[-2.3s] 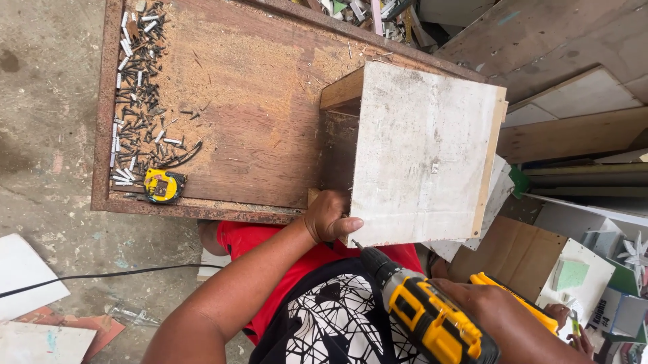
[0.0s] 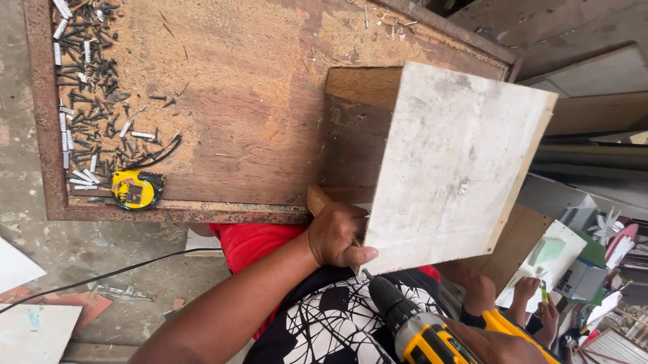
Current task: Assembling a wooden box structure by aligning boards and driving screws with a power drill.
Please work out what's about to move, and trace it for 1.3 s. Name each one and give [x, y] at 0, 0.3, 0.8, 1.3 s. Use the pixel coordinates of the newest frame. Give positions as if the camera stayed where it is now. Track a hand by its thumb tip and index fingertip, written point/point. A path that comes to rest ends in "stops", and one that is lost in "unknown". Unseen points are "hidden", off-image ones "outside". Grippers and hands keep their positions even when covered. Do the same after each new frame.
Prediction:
white-paneled wooden box: [451, 170] [454, 177] [462, 196] [463, 222]
yellow and black power drill: [435, 339] [451, 341] [534, 312] [568, 236]
left hand: [381, 256]/[358, 242] [380, 253]/[361, 241] [382, 283]/[360, 257] [372, 279]/[376, 247]
right hand: outside/[416, 333] [444, 343]/[424, 297] [478, 342]/[523, 287] [537, 242]/[556, 234]

